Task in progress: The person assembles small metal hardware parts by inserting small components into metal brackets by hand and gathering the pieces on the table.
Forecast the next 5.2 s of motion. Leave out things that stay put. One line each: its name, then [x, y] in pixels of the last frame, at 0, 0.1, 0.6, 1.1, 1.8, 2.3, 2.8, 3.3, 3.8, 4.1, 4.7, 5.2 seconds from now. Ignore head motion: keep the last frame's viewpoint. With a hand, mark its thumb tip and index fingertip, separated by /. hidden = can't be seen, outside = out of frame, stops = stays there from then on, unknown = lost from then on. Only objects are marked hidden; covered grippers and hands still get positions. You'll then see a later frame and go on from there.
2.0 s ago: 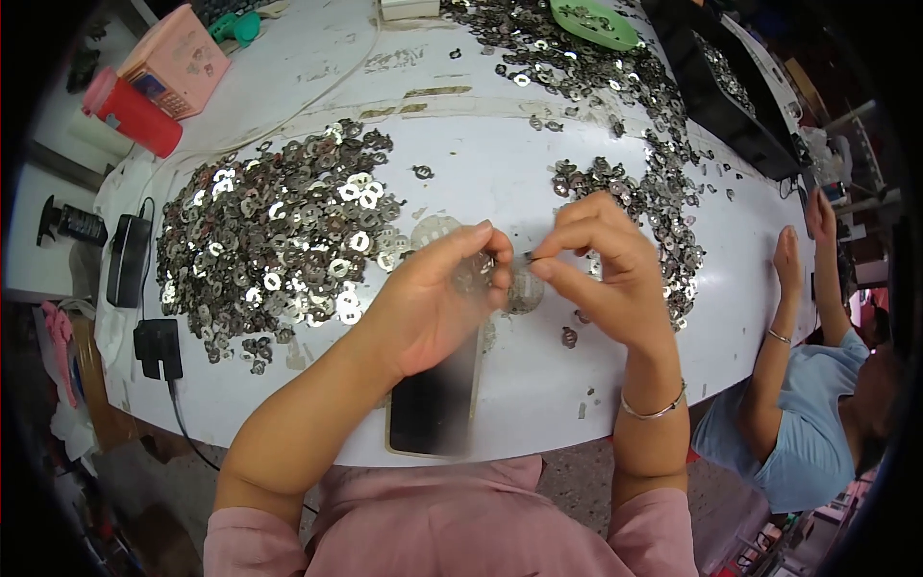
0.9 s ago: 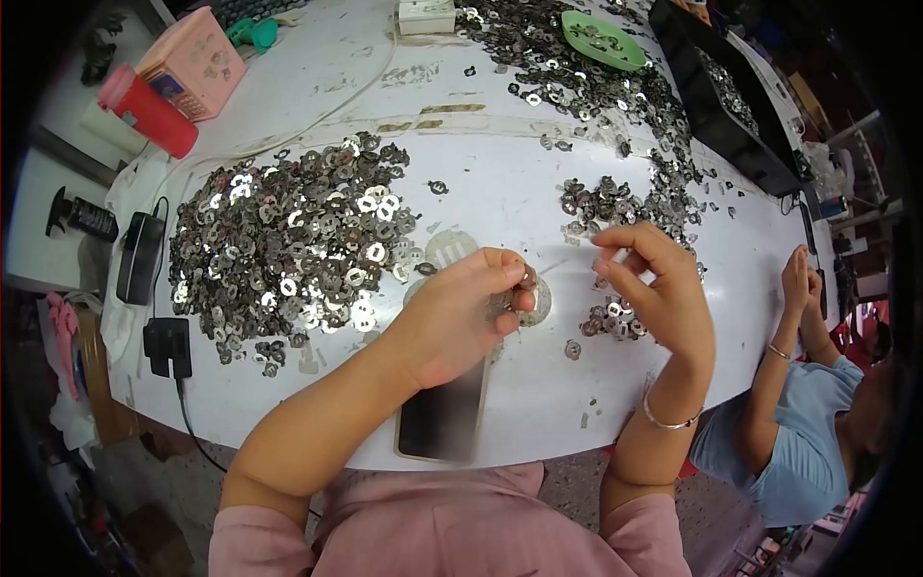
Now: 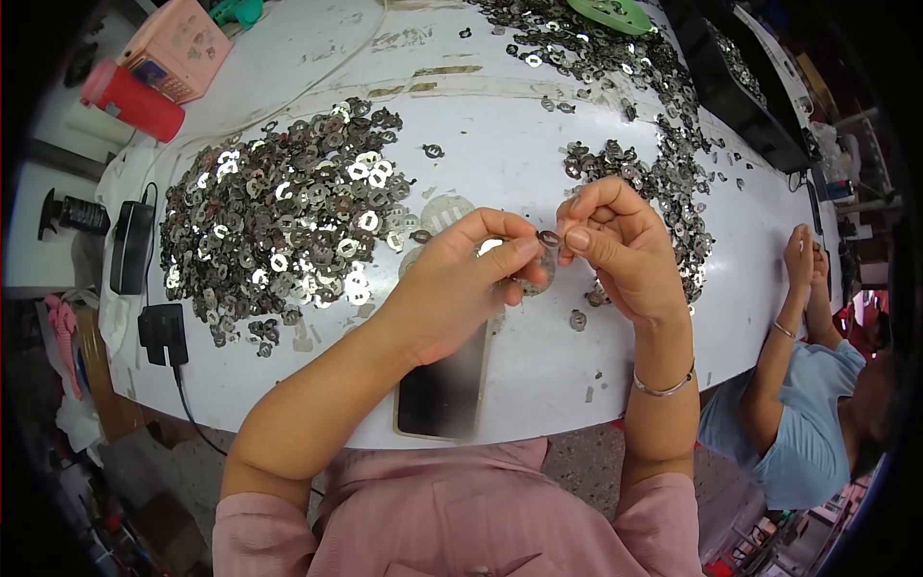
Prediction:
handful of metal brackets: [493, 251] [489, 246] [478, 237] [456, 242] [477, 238] [479, 230] [469, 240] [484, 268] [497, 261] [487, 247] [478, 251] [481, 269]
small oval metal bracket: [548, 238] [548, 239] [532, 240] [496, 227] [518, 230] [517, 224] hidden hidden hidden hidden hidden hidden
small oval metal bracket: hidden hidden hidden hidden hidden [573, 246] [561, 247] [559, 237] [548, 231] [536, 236] [500, 228] hidden
left hand: [528, 243]/[534, 236] [524, 239]/[529, 231] [514, 232]/[513, 217] [475, 203]/[484, 188] [520, 234]/[516, 222] [509, 234]/[514, 218] [471, 197]/[486, 210] [511, 229]/[524, 221] [518, 236]/[527, 227] [527, 239]/[531, 233] [487, 212]/[496, 220] [498, 222]/[505, 233]
right hand: [575, 233]/[574, 211] [573, 234]/[572, 210] [563, 229]/[557, 205] [540, 251]/[520, 230] [546, 237]/[537, 216] [584, 253]/[582, 230] [572, 257]/[567, 236] [583, 238]/[585, 220] [569, 232]/[564, 219] [560, 235]/[550, 207] [592, 219]/[580, 198] [565, 246]/[565, 234]

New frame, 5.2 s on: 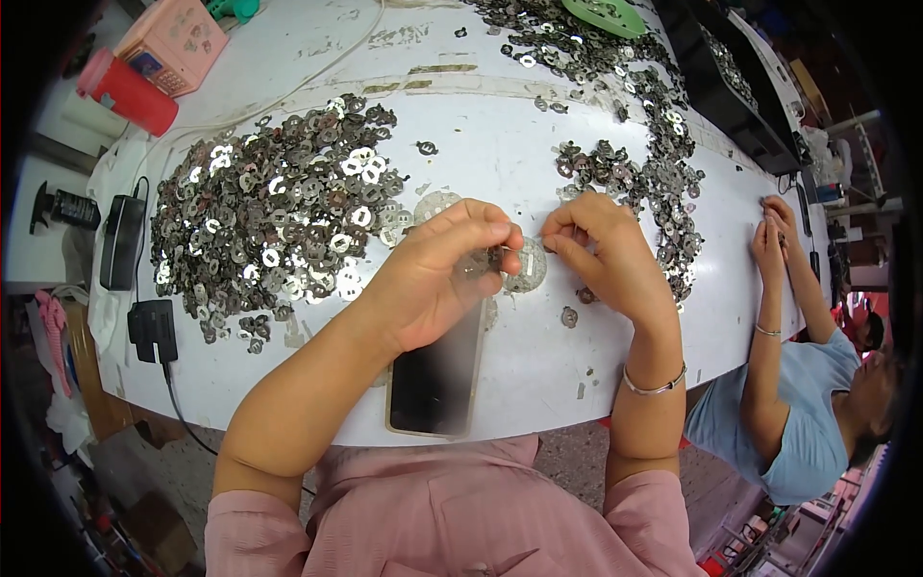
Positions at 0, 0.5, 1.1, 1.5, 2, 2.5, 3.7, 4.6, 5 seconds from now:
handful of metal brackets: [475, 264] [501, 274] [490, 263] [501, 280] [489, 250] [481, 240] [484, 254] [477, 243] [466, 239]
small oval metal bracket: [548, 244] [529, 238] [519, 232] hidden hidden hidden hidden hidden hidden
small oval metal bracket: hidden hidden [560, 261] [551, 249] [532, 247] [532, 235] [501, 224] hidden hidden
left hand: [492, 218]/[499, 229] [522, 239]/[530, 244] [511, 224]/[522, 226] [520, 239]/[530, 243] [533, 256]/[524, 234] [525, 247]/[518, 236] [487, 199]/[504, 232] [489, 199]/[494, 207] [471, 184]/[486, 196]
right hand: [557, 243]/[557, 232] [562, 234]/[559, 214] [567, 272]/[569, 253] [561, 256]/[562, 236] [553, 254]/[548, 225] [550, 246]/[549, 209] [543, 241]/[525, 209] [540, 236]/[529, 203] [543, 226]/[536, 196]

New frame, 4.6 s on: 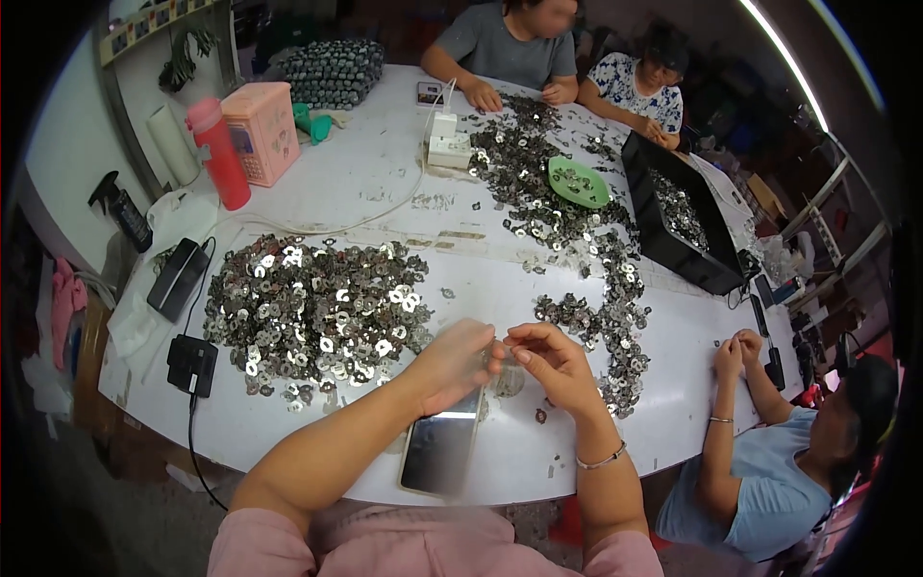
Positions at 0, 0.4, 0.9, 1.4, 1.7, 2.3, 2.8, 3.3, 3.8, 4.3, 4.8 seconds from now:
handful of metal brackets: [477, 359] [471, 356] [461, 348] [456, 349] [457, 349] [442, 322] [454, 322] [465, 321] [476, 320] hidden hidden
left hand: [488, 330]/[491, 336] [478, 319]/[486, 328] [471, 313]/[481, 326] [464, 312]/[482, 319] [463, 313]/[482, 318] [447, 289]/[459, 284] [552, 247]/[558, 235] [549, 266]/[557, 243] [501, 282]/[517, 257] [290, 312]/[288, 286] [485, 351]/[520, 326]
right hand: [520, 356]/[514, 335] [522, 351]/[519, 331] [526, 346]/[519, 332] [522, 348]/[518, 336] [521, 350]/[517, 338] [565, 322]/[557, 315] [582, 279]/[557, 264] [541, 273]/[516, 258] [502, 276]/[484, 266] [705, 204]/[678, 198] [719, 129]/[690, 95]

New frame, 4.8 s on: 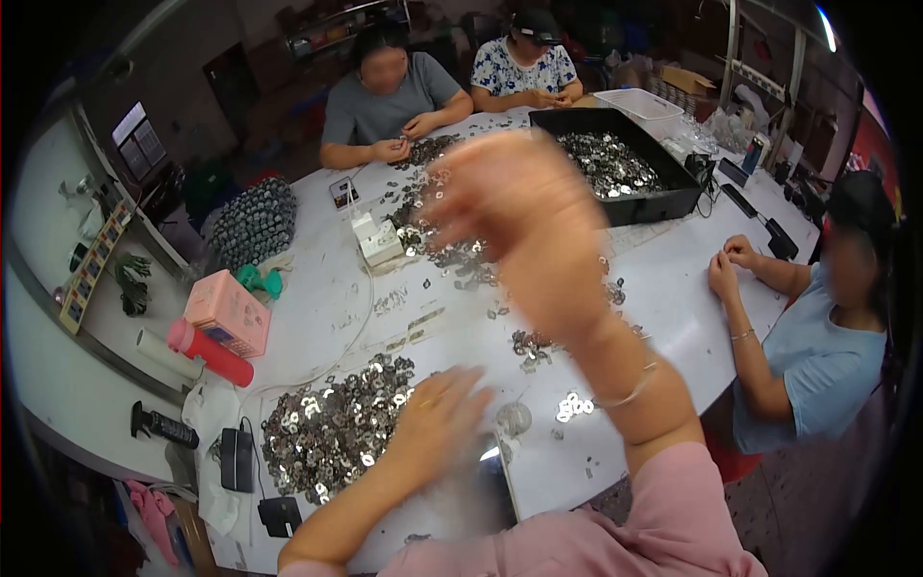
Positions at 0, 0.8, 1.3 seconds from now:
left hand: [469, 422]/[480, 395] [545, 496]/[582, 472] [597, 539]/[625, 519]
right hand: [492, 213]/[446, 202] [296, 570]/[294, 561] [270, 496]/[277, 478]

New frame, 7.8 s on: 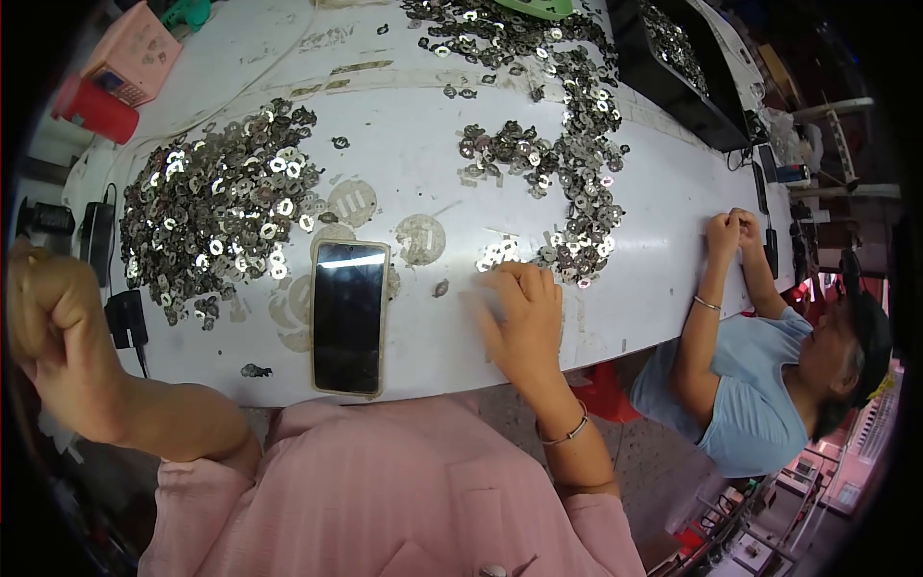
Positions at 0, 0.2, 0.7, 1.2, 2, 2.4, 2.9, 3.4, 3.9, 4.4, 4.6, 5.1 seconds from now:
dark oval metal bracket: [440, 288] [440, 288] [463, 276] [420, 245] hidden hidden hidden hidden hidden hidden hidden hidden
small oval metal bracket: hidden hidden hidden [490, 256] [462, 210] [454, 205] [415, 202] hidden hidden hidden hidden hidden
small oval metal bracket: hidden hidden hidden hidden hidden hidden [477, 228] [474, 239] [470, 231] [436, 226] [432, 220] hidden
right hand: [473, 300]/[487, 283] [456, 296]/[468, 276] [469, 287]/[475, 281] [488, 275]/[500, 241] [479, 227]/[484, 205] [469, 221]/[470, 210] [500, 213]/[502, 202] [485, 240]/[486, 232] [481, 227]/[489, 214] [501, 211]/[497, 196] [504, 215]/[497, 200] [485, 240]/[487, 220]

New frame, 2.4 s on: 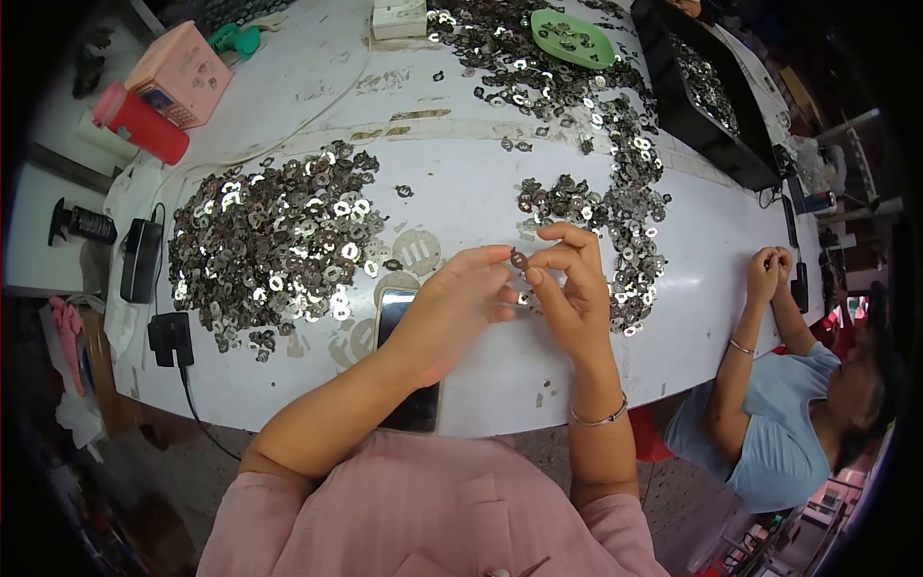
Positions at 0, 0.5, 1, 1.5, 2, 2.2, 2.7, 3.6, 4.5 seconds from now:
small oval metal bracket: [518, 260] [481, 255] hidden hidden hidden hidden hidden hidden hidden
small oval metal bracket: hidden [535, 279] [532, 290] [532, 285] [500, 278] [498, 274] hidden hidden hidden
shiny oval metal bracket: hidden hidden hidden hidden [527, 282] [527, 282] [527, 282] [508, 288] [504, 284]
left hand: [496, 270]/[511, 258] [472, 261]/[482, 250] [471, 261]/[484, 259] [509, 297]/[510, 272] [487, 283]/[498, 261] [486, 278]/[501, 258] [477, 275]/[484, 251] [484, 280]/[485, 251] [498, 293]/[491, 278]
right hand: [530, 274]/[531, 264] [557, 266]/[559, 255] [541, 290]/[543, 283] [542, 281]/[549, 268] [559, 265]/[556, 250] [561, 267]/[555, 254] [541, 291]/[545, 272] [521, 292]/[524, 281] [524, 292]/[522, 271]

